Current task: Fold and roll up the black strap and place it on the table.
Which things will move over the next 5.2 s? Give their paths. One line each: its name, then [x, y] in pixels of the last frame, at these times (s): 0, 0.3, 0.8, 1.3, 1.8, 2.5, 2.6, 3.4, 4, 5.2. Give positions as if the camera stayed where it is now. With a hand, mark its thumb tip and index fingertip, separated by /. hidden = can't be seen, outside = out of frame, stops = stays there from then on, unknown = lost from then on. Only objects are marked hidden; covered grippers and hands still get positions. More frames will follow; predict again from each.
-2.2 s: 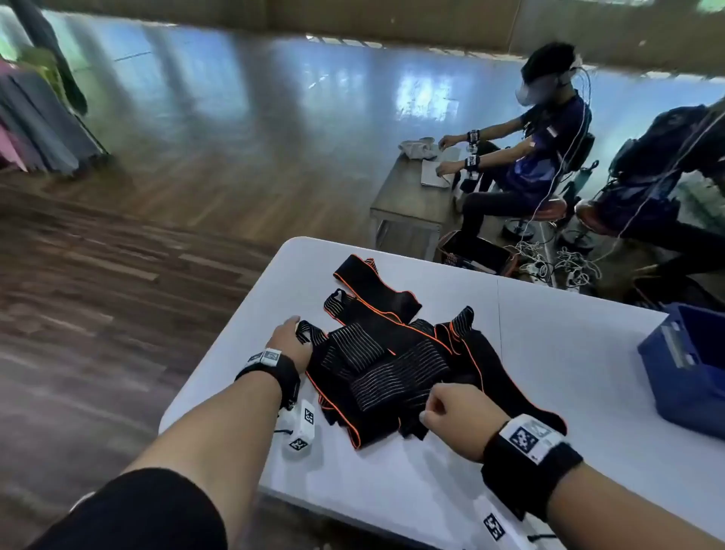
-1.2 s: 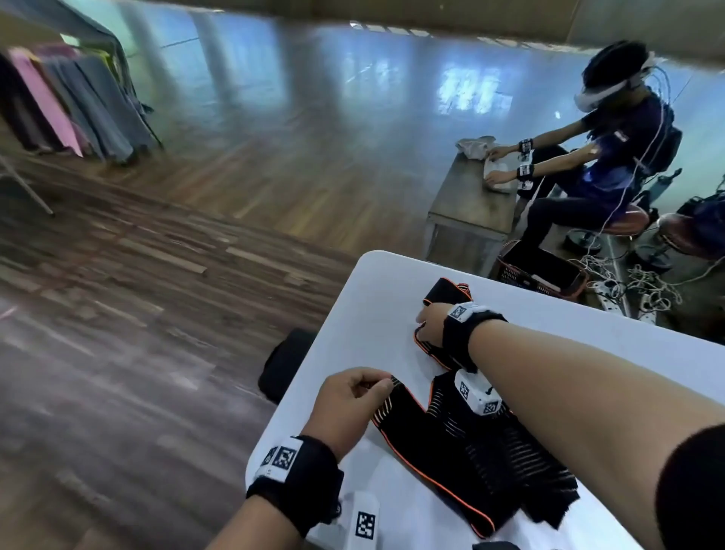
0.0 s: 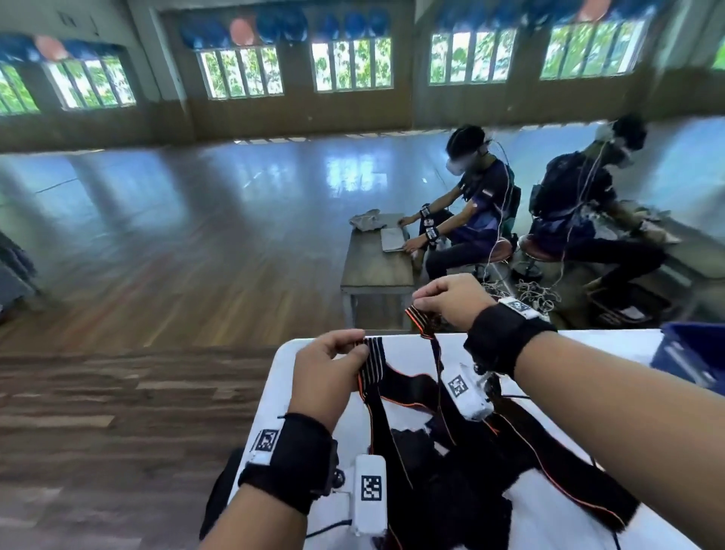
black strap with orange edges: [413, 437] [460, 378] [548, 308] outside outside outside outside [692, 472] [674, 486] [687, 487]
left hand: [364, 350]/[368, 338] [413, 282]/[425, 276] [555, 209]/[552, 196] outside outside outside outside [623, 398]/[632, 381] [632, 431]/[615, 421] outside
right hand: [417, 306]/[417, 301] [479, 256]/[465, 246] [581, 216]/[590, 193] outside outside outside outside outside outside outside

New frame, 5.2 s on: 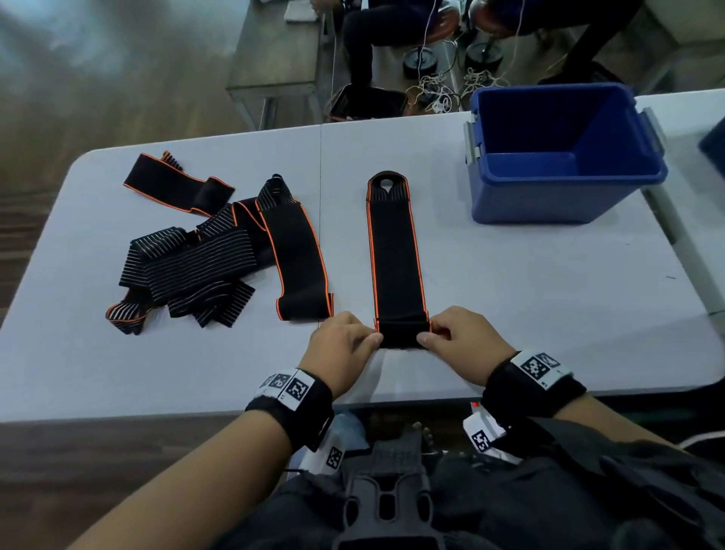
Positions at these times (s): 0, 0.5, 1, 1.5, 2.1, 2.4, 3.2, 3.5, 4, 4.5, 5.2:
left hand: [379, 333]/[377, 345] [380, 329]/[375, 326] [371, 341]/[384, 331] [383, 339]/[384, 300] [386, 305]/[370, 305] [385, 302]/[374, 298] [383, 300]/[385, 294] [384, 308]/[379, 303] [382, 293]/[367, 289] [370, 291]/[376, 276] [378, 275]/[372, 279]
right hand: [420, 337]/[435, 351] [418, 319]/[422, 304] [419, 322]/[411, 322] [420, 336]/[411, 314] [425, 309]/[430, 292] [426, 307]/[421, 300] [422, 296]/[423, 305] [419, 302]/[424, 306] [416, 288]/[425, 289] [402, 316]/[414, 293] [420, 279]/[426, 296]

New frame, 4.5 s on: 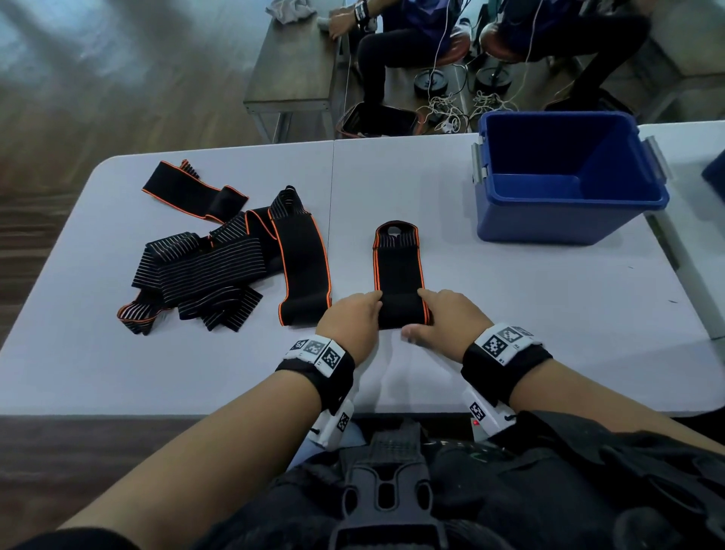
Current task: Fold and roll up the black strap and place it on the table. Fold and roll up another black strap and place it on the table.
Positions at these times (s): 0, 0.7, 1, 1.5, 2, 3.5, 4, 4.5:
black strap with orange edges: [399, 277] [401, 265] [400, 264] [400, 267] [398, 264] [601, 284] [591, 287] [591, 287]
left hand: [375, 303]/[381, 289] [384, 287]/[377, 292] [382, 269]/[372, 292] [382, 263]/[379, 258] [386, 290]/[375, 256] [522, 301]/[524, 296] [325, 315]/[315, 286] [301, 308]/[309, 303]
right hand: [405, 329]/[418, 307] [425, 293]/[430, 310] [424, 277]/[428, 301] [418, 274]/[412, 271] [414, 286]/[414, 261] [566, 307]/[567, 292] [376, 307]/[373, 305] [320, 306]/[319, 291]

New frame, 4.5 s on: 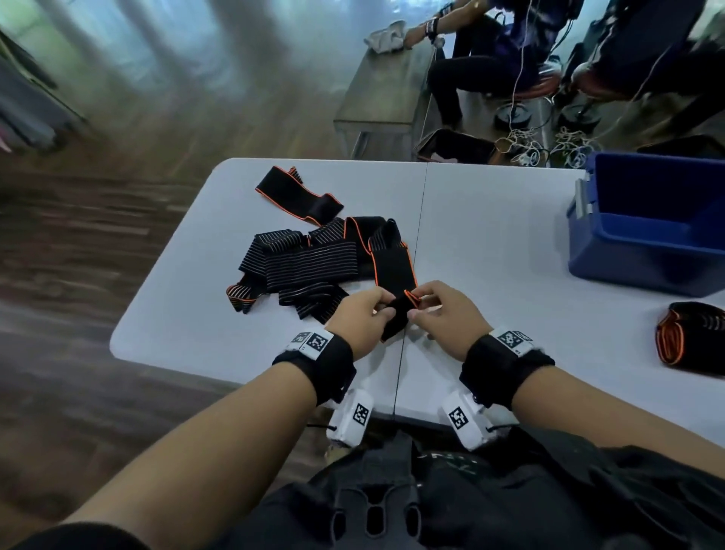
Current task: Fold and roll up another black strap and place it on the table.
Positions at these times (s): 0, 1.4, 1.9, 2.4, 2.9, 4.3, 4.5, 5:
black strap with orange edges: [392, 272] [490, 336] [481, 326] [469, 315] [462, 300] [449, 267] [451, 253] [444, 245]
left hand: [392, 311]/[400, 308] [390, 254]/[389, 250] [401, 240]/[387, 254] [363, 252]/[367, 248] [409, 210]/[417, 212] [418, 223]/[431, 198] [445, 219]/[452, 182] [451, 234]/[458, 186]
right hand: [411, 313]/[411, 299] [564, 315]/[561, 309] [492, 315]/[498, 294] [495, 318]/[498, 299] [499, 319]/[500, 300] [486, 247]/[489, 235] [472, 211]/[479, 196] [474, 196]/[468, 188]

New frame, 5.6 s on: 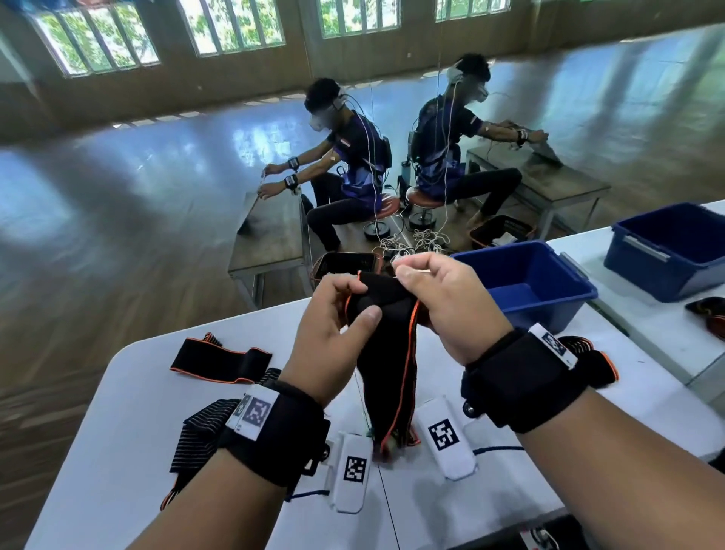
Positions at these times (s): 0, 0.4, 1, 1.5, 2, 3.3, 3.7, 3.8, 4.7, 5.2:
black strap with orange edges: [386, 357] [373, 341] [379, 363] [359, 261] [384, 383] [383, 398] [384, 397] [384, 397] [384, 405] [386, 402]
left hand: [375, 309]/[365, 289] [342, 290]/[341, 271] [331, 304]/[339, 293] [336, 263]/[307, 228] [368, 453]/[363, 410] [359, 351]/[356, 348] [359, 412]/[361, 414] [366, 430]/[365, 429] [376, 499]/[380, 471] [382, 476]/[376, 470]
right hand: [401, 271]/[393, 267] [378, 283]/[394, 272] [383, 300]/[383, 286] [383, 249]/[383, 237] [412, 448]/[403, 411] [390, 352]/[391, 345] [414, 399]/[410, 397] [415, 411]/[410, 410] [430, 489]/[416, 459] [420, 472]/[418, 468]

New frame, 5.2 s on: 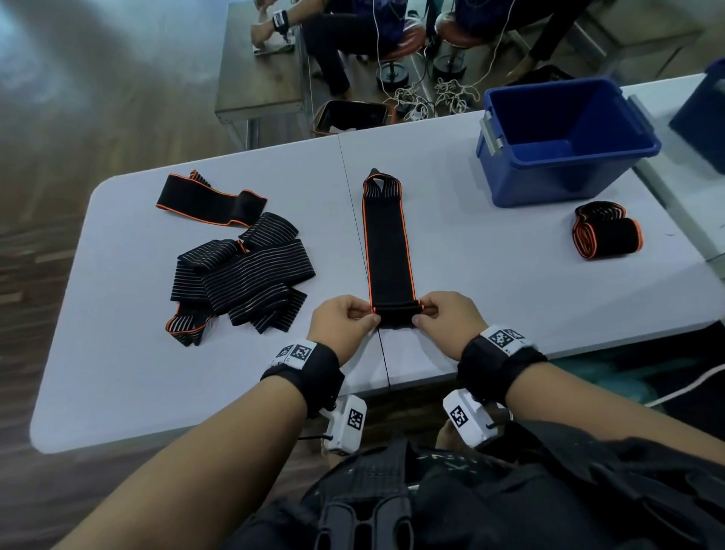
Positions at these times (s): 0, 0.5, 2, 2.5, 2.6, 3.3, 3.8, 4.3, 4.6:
left hand: [378, 317]/[372, 312] [376, 312]/[373, 319] [373, 299]/[371, 320] [376, 298]/[374, 291] [375, 295]/[379, 291] [385, 306]/[381, 287] [375, 289]/[369, 305] [376, 293]/[360, 303] [376, 293]/[374, 288]
right hand: [416, 316]/[414, 313] [412, 314]/[422, 326] [412, 295]/[432, 316] [412, 295]/[424, 289] [412, 295]/[416, 293] [419, 306]/[408, 289] [409, 289]/[412, 289] [412, 288]/[409, 277] [411, 285]/[408, 279]

